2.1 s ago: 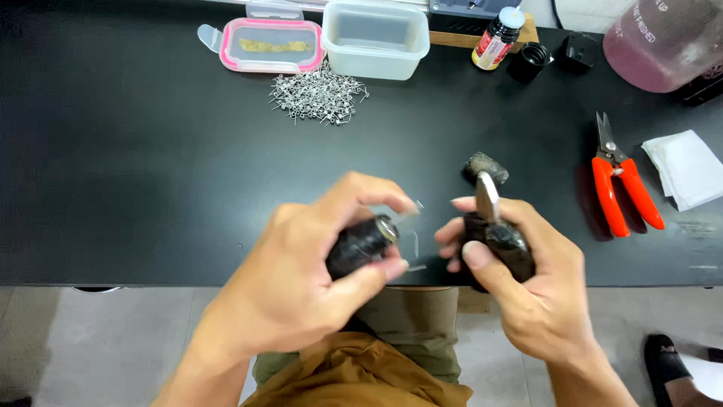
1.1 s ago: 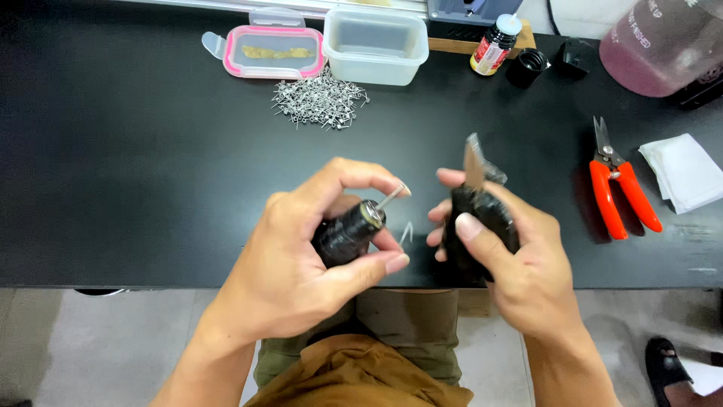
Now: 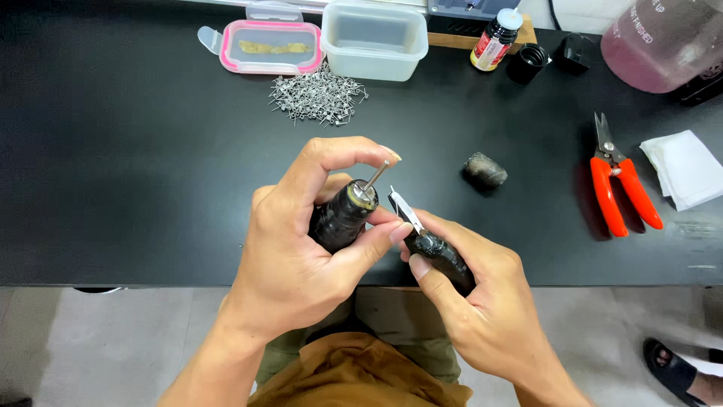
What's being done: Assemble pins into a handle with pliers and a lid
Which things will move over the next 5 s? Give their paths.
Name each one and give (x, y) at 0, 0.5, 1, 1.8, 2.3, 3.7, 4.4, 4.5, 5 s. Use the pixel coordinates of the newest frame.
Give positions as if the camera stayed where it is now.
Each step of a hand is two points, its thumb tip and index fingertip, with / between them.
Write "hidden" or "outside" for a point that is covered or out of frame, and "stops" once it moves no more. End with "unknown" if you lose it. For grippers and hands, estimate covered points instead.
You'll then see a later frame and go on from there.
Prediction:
black taped handle with metal rod: (342, 215) (347, 224) (340, 217) (386, 220) (374, 208) (366, 210) (375, 260) stops
black-handled pliers: (432, 248) (430, 243) (549, 204) (551, 218) stops
thin bent wire pin: (395, 203) (399, 206) (418, 214) (415, 270) (443, 245) (420, 255) (442, 276) (441, 277) (439, 283)
left hand: (403, 225)/(385, 166) (411, 232)/(388, 176) (405, 237)/(383, 183) (426, 259)/(433, 205) (410, 225)/(424, 208) (407, 236)/(412, 217) (404, 286)/(431, 234) (406, 289)/(429, 237) (403, 291)/(428, 246)
right hand: (415, 258)/(402, 219) (436, 261)/(427, 206) (526, 210)/(550, 174) (420, 240)/(423, 240) (439, 217)/(444, 219) (423, 239)/(431, 240) (436, 256)/(433, 254) (434, 260)/(431, 259) (429, 265)/(430, 265)

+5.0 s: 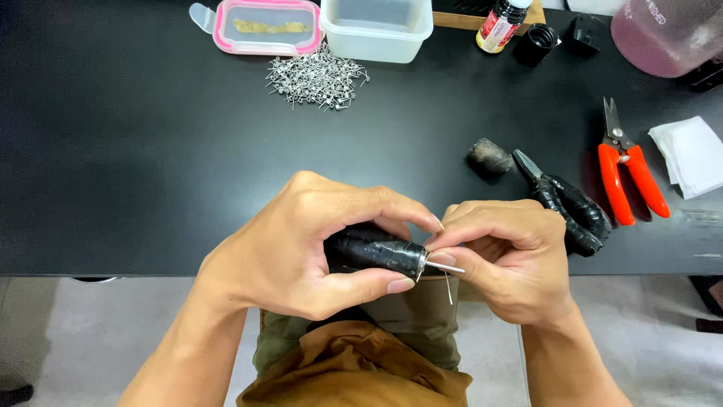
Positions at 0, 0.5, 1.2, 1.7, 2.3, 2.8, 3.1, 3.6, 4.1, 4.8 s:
black taped handle with metal rod: (375, 251) (376, 255) (371, 250) (371, 234) (374, 234) (380, 237) (384, 242) (397, 248) (389, 242) (386, 237)
dark worn cylindrical lid: (490, 156) (490, 156) (489, 156) (485, 194) (480, 235) (462, 239) (459, 243) (456, 238) (445, 231) (440, 221)
thin bent wire pin: (443, 271) (444, 273) (428, 263) (423, 246) (419, 249) (425, 252) (427, 260) (439, 224) (413, 229) hidden
left hand: (405, 279)/(432, 233) (405, 281)/(434, 241) (401, 272)/(425, 244) (411, 258)/(421, 226) (411, 258)/(418, 222) (418, 262)/(424, 230) (423, 269)/(424, 236) (413, 265)/(428, 236) (401, 260)/(444, 158) (392, 259)/(414, 168)
right hand: (432, 252)/(432, 253) (432, 252)/(432, 256) (493, 156)/(501, 139) (475, 215)/(475, 182) (455, 263)/(484, 224) (456, 269)/(478, 222) (455, 276)/(480, 229) (446, 279)/(464, 203) (472, 228)/(438, 220) (438, 245)/(428, 209)

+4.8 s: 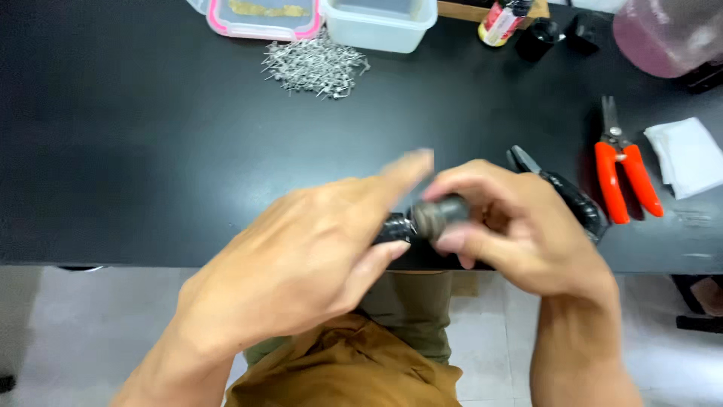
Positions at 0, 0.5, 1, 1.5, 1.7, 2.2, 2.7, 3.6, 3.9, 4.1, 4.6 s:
black taped handle with metal rod: (387, 230) (379, 222) (363, 225) (352, 215) (340, 205) (286, 150) (357, 212) (253, 144) (149, 105) (34, 83) outside
dark worn cylindrical lid: (441, 215) (429, 215) (493, 161) (509, 142) (505, 143) (493, 154) (443, 200) (296, 128) (184, 85) (63, 54) (10, 33)
thin bent wire pin: hidden hidden (399, 220) (391, 214) (379, 204) hidden hidden hidden hidden hidden hidden
left hand: (393, 252)/(418, 160) (380, 244)/(413, 125) (391, 248)/(406, 162) (376, 233)/(380, 215) (365, 225)/(368, 201) (298, 168)/(303, 65) (388, 237)/(415, 186) (277, 163)/(292, 111) (170, 121)/(165, 69) (63, 94)/(39, 42) (27, 73)/outside
right hand: (438, 239)/(429, 202) (444, 173)/(459, 246) (479, 178)/(499, 149) (495, 152)/(516, 136) (492, 155)/(514, 137) (482, 168)/(500, 148) (440, 214)/(439, 190) (423, 200)/(419, 186) (427, 200)/(422, 190) (426, 200)/(418, 191) (423, 202)/(416, 194)

